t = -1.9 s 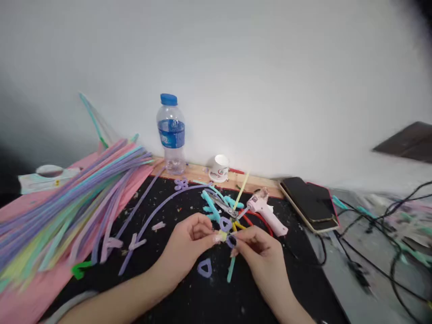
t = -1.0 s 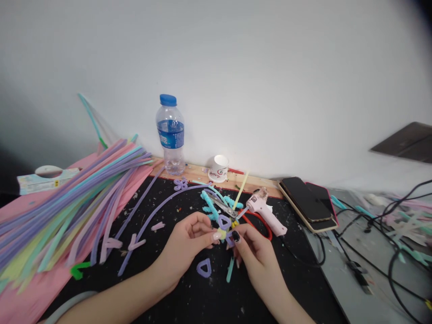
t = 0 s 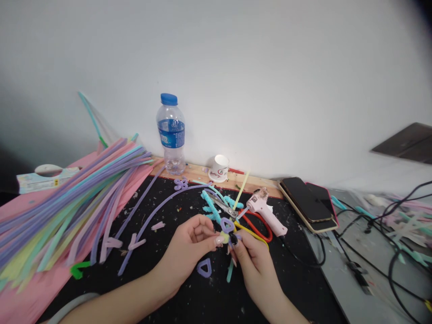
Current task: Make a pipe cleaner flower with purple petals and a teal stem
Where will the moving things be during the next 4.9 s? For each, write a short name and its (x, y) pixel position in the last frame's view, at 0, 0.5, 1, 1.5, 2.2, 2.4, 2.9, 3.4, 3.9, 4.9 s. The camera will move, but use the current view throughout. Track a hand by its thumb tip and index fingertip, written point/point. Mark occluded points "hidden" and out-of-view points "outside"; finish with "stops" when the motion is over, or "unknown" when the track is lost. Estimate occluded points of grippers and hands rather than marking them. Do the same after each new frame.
purple pipe cleaner flower with yellow center: (226, 234) (226, 234) (227, 231) (229, 234) (232, 229) (231, 230) (229, 233) (224, 238) (215, 223) (209, 214)
pink hot glue gun: (266, 212) (266, 212) (266, 212) (266, 212) (266, 212) (266, 212) (266, 212) (266, 212) (262, 207) (292, 210)
left hand: (226, 238)/(214, 233) (226, 238)/(214, 234) (223, 235)/(213, 230) (225, 236)/(215, 225) (224, 238)/(220, 218) (224, 239)/(221, 222) (222, 239)/(218, 216) (222, 244)/(222, 222) (218, 227)/(213, 210) (211, 218)/(209, 203)
right hand: (234, 237)/(237, 260) (233, 237)/(236, 260) (238, 233)/(238, 251) (226, 245)/(231, 242) (231, 240)/(235, 239) (229, 240)/(236, 239) (229, 245)/(235, 242) (226, 251)/(230, 246) (266, 220)/(265, 222) (275, 213)/(271, 211)

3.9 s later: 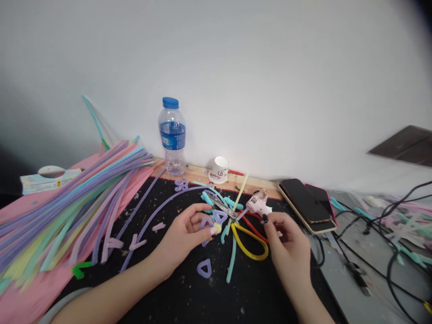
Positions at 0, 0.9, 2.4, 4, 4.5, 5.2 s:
purple pipe cleaner flower with yellow center: (215, 224) (209, 215) stops
pink hot glue gun: (261, 208) (290, 211) (255, 234) stops
left hand: (218, 228)/(213, 211) (211, 218)/(209, 204) stops
right hand: (265, 221)/(264, 222) (274, 214)/(270, 212) (246, 242)/(239, 227) (245, 244)/(238, 230) (245, 244)/(239, 230) (247, 242)/(239, 235)

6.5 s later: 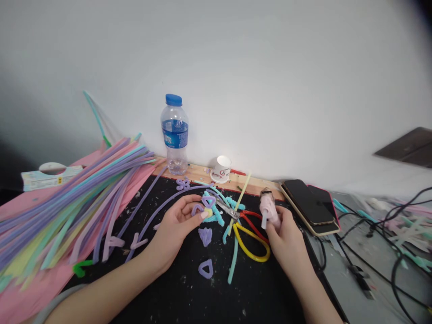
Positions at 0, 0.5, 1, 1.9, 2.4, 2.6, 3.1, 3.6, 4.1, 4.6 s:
purple pipe cleaner flower with yellow center: (205, 209) (207, 211) (208, 211) (216, 223) (216, 224) (216, 224) (217, 224) (218, 226) (221, 231) (221, 233)
purple pipe cleaner petal loop: (206, 269) (206, 269) (209, 272) (235, 245) (237, 243) (234, 242) (230, 247) (232, 246) (235, 240) (234, 242)
left hand: (207, 210)/(203, 199) (208, 213)/(204, 201) (209, 214)/(206, 201) (217, 226)/(214, 210) (217, 227)/(215, 210) (217, 227)/(215, 210) (218, 228)/(215, 211) (219, 227)/(215, 212) (222, 234)/(218, 216) (223, 236)/(219, 217)
right hand: (269, 219)/(271, 208) (247, 234)/(244, 230) (210, 272)/(210, 276) (234, 246)/(222, 244) (232, 244)/(229, 244) (235, 242)/(225, 238) (229, 245)/(227, 246) (234, 241)/(234, 241) (237, 241)/(240, 237) (235, 242)/(240, 239)

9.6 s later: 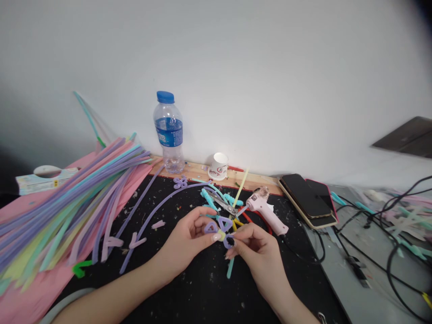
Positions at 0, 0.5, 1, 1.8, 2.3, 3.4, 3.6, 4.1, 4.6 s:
purple pipe cleaner flower with yellow center: (221, 230) (221, 230) (221, 231) (220, 230) (220, 230) (224, 243) (223, 240) stops
purple pipe cleaner petal loop: (229, 241) (229, 241) (229, 241) (229, 239) (227, 240) (228, 252) (226, 247) stops
left hand: (221, 234)/(217, 216) (222, 234)/(217, 216) (222, 234)/(217, 216) (220, 232)/(216, 213) (220, 231)/(215, 213) (225, 246)/(224, 221) (224, 243)/(222, 220) (222, 237)/(219, 216) (220, 239)/(219, 221)
right hand: (229, 238)/(237, 242) (229, 239)/(237, 242) (229, 239)/(237, 241) (230, 237)/(236, 237) (228, 237)/(229, 235) (235, 236)/(230, 229) (235, 235)/(231, 238) (232, 237)/(234, 243) (230, 236)/(234, 249)

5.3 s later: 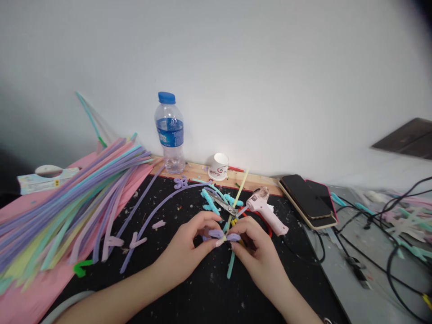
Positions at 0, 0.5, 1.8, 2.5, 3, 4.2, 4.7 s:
left hand: (220, 240)/(222, 222) (218, 242)/(224, 223) (220, 231)/(217, 218) (221, 233)/(215, 216) stops
right hand: (232, 240)/(230, 239) (234, 245)/(230, 243) (239, 242)/(225, 230) (234, 243)/(228, 239) (233, 243)/(228, 241) (231, 241)/(227, 247) (231, 240)/(228, 248)

